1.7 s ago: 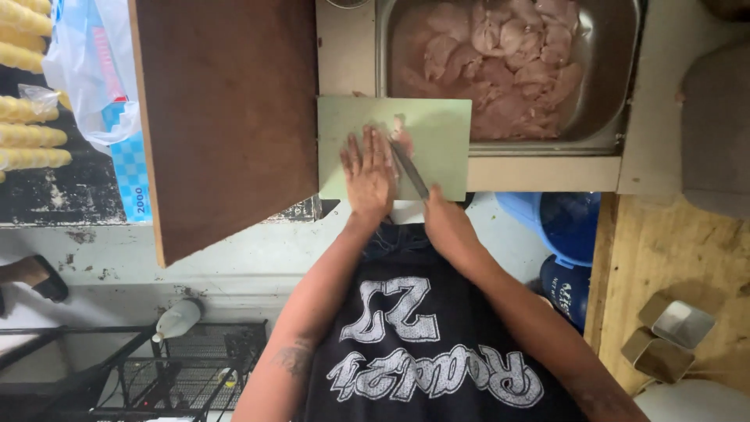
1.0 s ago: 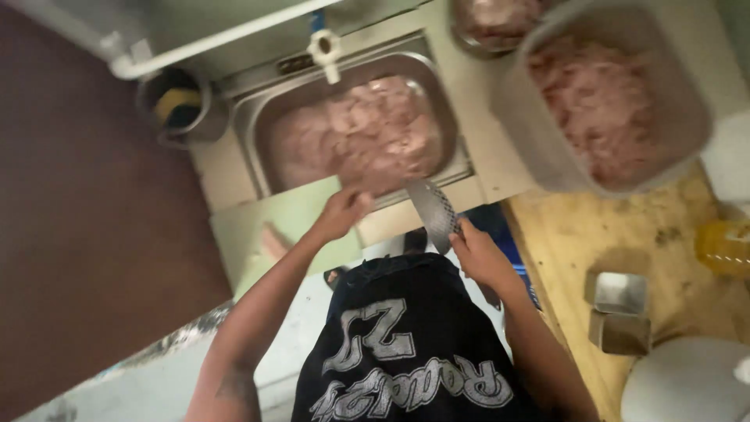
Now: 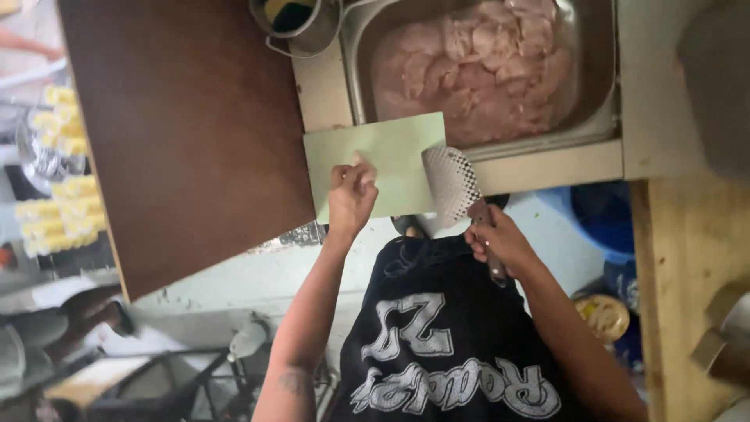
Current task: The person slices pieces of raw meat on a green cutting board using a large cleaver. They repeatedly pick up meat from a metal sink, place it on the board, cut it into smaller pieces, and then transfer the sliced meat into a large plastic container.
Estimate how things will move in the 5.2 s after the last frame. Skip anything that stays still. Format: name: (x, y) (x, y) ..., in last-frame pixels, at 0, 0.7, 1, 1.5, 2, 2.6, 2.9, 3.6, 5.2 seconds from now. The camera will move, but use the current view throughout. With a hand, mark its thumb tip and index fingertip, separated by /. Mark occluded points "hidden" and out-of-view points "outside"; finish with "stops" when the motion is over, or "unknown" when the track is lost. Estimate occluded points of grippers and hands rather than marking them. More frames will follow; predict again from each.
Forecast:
cleaver with checkered blade: (461, 193) (432, 213) (421, 207) (414, 197) (408, 197) (405, 201) (401, 196) (412, 239) (423, 177)
raw meat fillet: (364, 173) (392, 190) (391, 187) (389, 183) (385, 182) (384, 181) (383, 180) (382, 177) (381, 185)
left hand: (370, 183)/(365, 166) (398, 187)/(395, 157) (398, 187)/(390, 156) (397, 185)/(388, 152) (402, 188)/(382, 150) (399, 187)/(382, 150) (401, 189)/(382, 150) (389, 185)/(376, 151) (390, 221)/(379, 188)
right hand: (472, 223)/(473, 209) (443, 236)/(428, 247) (436, 231)/(424, 244) (421, 222)/(418, 236) (415, 220)/(411, 237) (407, 222)/(417, 225) (405, 219)/(415, 221) (423, 259)/(423, 271) (455, 203)/(455, 184)

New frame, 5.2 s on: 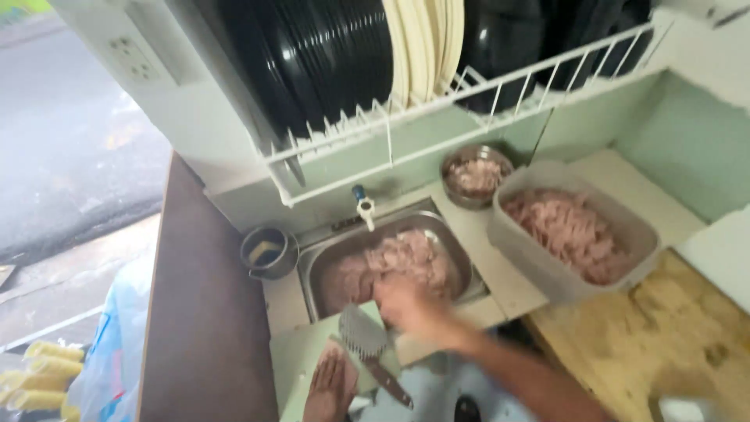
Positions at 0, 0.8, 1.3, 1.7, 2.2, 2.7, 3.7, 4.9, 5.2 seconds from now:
cleaver with checkered blade: (369, 348) (369, 348) (369, 348) (369, 348) (369, 348) (369, 348) (369, 348) (370, 358) (332, 352)
raw meat fillet: (342, 367) (315, 357) (386, 323) (552, 378) (601, 348) stops
small black dish: hidden hidden (591, 204) (568, 355) (610, 359) (613, 352) stops
left hand: (354, 387)/(341, 355) (299, 378)/(311, 356) (370, 333)/(382, 316) (592, 382)/(599, 363) (634, 351)/(626, 343) (404, 290)/(396, 285) (406, 284)/(407, 290) (327, 355)/(314, 330) (319, 348)/(312, 328)

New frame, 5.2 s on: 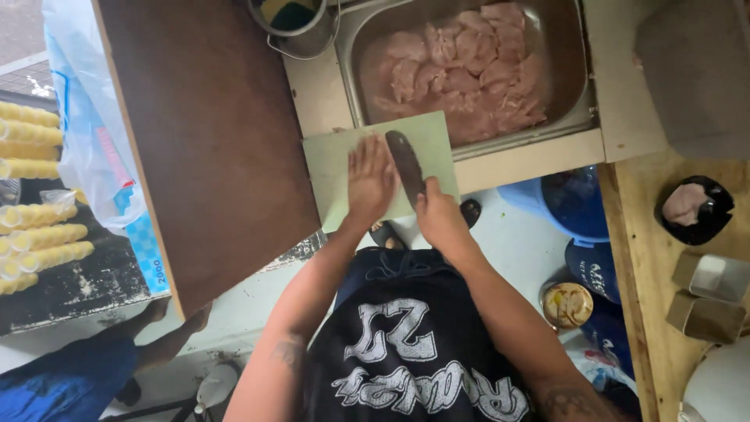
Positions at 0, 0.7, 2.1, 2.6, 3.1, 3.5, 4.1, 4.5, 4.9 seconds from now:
cleaver with checkered blade: (410, 176) (392, 154) (410, 184) (397, 169) (422, 195) (487, 149) (692, 205) outside outside
small raw meat strip: hidden hidden (432, 149) (432, 149) (432, 149) (432, 149) (479, 153) outside hidden
left hand: (392, 166)/(382, 138) (391, 162)/(378, 135) (385, 163)/(373, 136) (396, 173)/(386, 145) (386, 171)/(375, 144) (401, 169)/(397, 151) (494, 162)/(491, 152) outside outside
right hand: (422, 196)/(426, 188) (406, 186)/(412, 168) (420, 206)/(429, 195) (409, 206)/(410, 186) (437, 228)/(442, 216) (491, 173)/(490, 183) (685, 229)/(678, 229) outside outside

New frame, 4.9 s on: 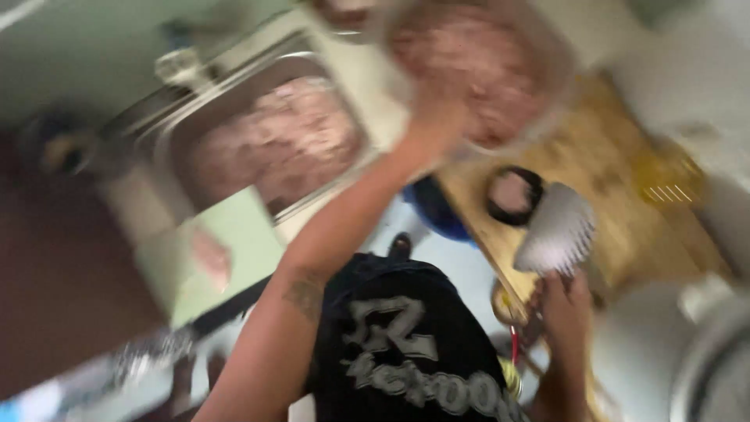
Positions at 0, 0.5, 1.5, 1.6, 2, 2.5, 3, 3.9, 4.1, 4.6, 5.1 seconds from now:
cleaver with checkered blade: (555, 240) (340, 223) (260, 255) (256, 253) (239, 252) (236, 254) (229, 251) (229, 258) (223, 252) (221, 254) (241, 295)
left hand: (462, 114)/(474, 74) (212, 268)/(195, 261) (198, 249)/(189, 234) (204, 249)/(195, 228) (209, 250)/(190, 228) (210, 250)/(189, 228) (206, 251)/(187, 226) (205, 246)/(184, 225) (203, 245)/(182, 225) (201, 245)/(179, 226) (217, 253)/(181, 231)
right hand: (547, 268)/(544, 280) (356, 258)/(358, 243) (273, 282)/(277, 281) (272, 275)/(271, 290) (258, 273)/(258, 290) (257, 275)/(257, 292) (247, 275)/(252, 292) (235, 287)/(252, 296) (230, 278)/(255, 279) (226, 283)/(247, 283) (249, 319)/(271, 319)

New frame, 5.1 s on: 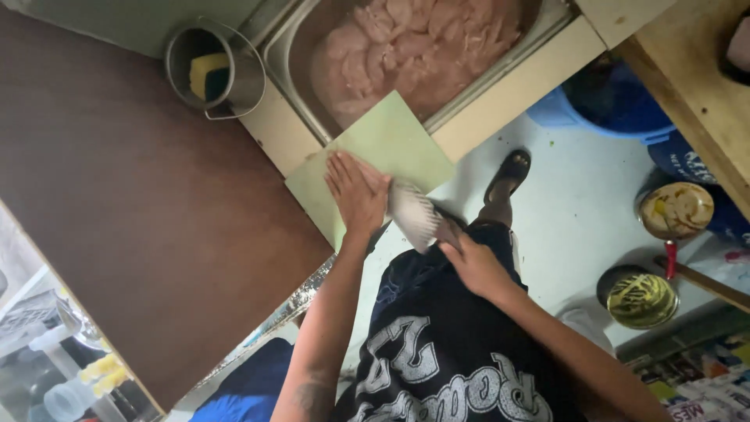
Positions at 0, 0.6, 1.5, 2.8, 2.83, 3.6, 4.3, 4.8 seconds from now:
cleaver with checkered blade: (420, 219) (490, 179) (388, 199) (406, 221) (415, 217) (511, 171) outside outside
raw meat fillet: (370, 179) (361, 184) (351, 177) (358, 180) (358, 179) (366, 190) (523, 160) outside
left hand: (385, 175)/(341, 154) (363, 192)/(358, 179) (343, 182)/(344, 185) (337, 185)/(333, 188) (334, 185)/(331, 185) (342, 155)/(337, 148) (517, 143)/(528, 145) outside
right hand: (440, 244)/(454, 244) (505, 221)/(500, 230) (410, 229)/(411, 230) (431, 253)/(438, 241) (439, 251)/(446, 240) (528, 208)/(522, 208) outside outside

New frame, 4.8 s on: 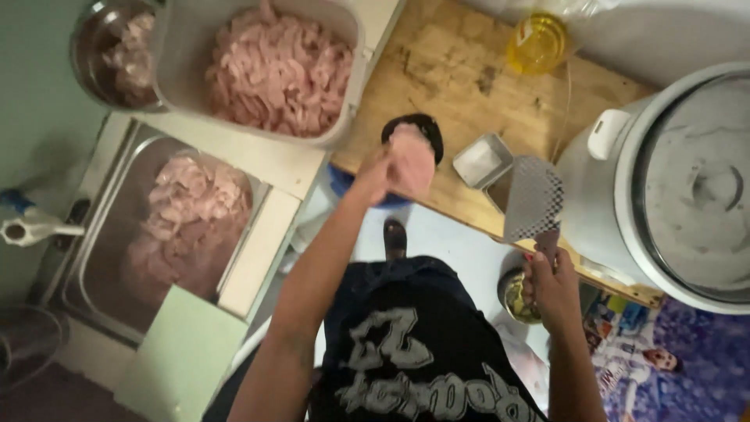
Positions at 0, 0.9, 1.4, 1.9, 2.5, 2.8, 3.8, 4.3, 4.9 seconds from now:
cleaver with checkered blade: (538, 213) (458, 199) (463, 210) (442, 187) (409, 214) (374, 231) (253, 274) (243, 274) (241, 322)
raw meat fillet: (410, 161) (413, 144) stops
raw meat fillet: hidden hidden hidden hidden (181, 267) (180, 337) (179, 339) (123, 390) (174, 336)
left hand: (396, 152)/(394, 151) (239, 234)/(240, 232) (243, 234)/(226, 230) (219, 238)/(213, 235) (169, 272)/(179, 279) (160, 339)/(170, 347) (160, 359)/(152, 344) (113, 399)/(112, 407) (182, 360)/(178, 358)
right hand: (538, 254)/(533, 252) (479, 237)/(484, 245) (484, 246)/(483, 248) (469, 218)/(474, 223) (437, 245)/(441, 251) (401, 262)/(412, 269) (285, 297)/(292, 296) (277, 292)/(276, 284) (270, 329)/(262, 322)

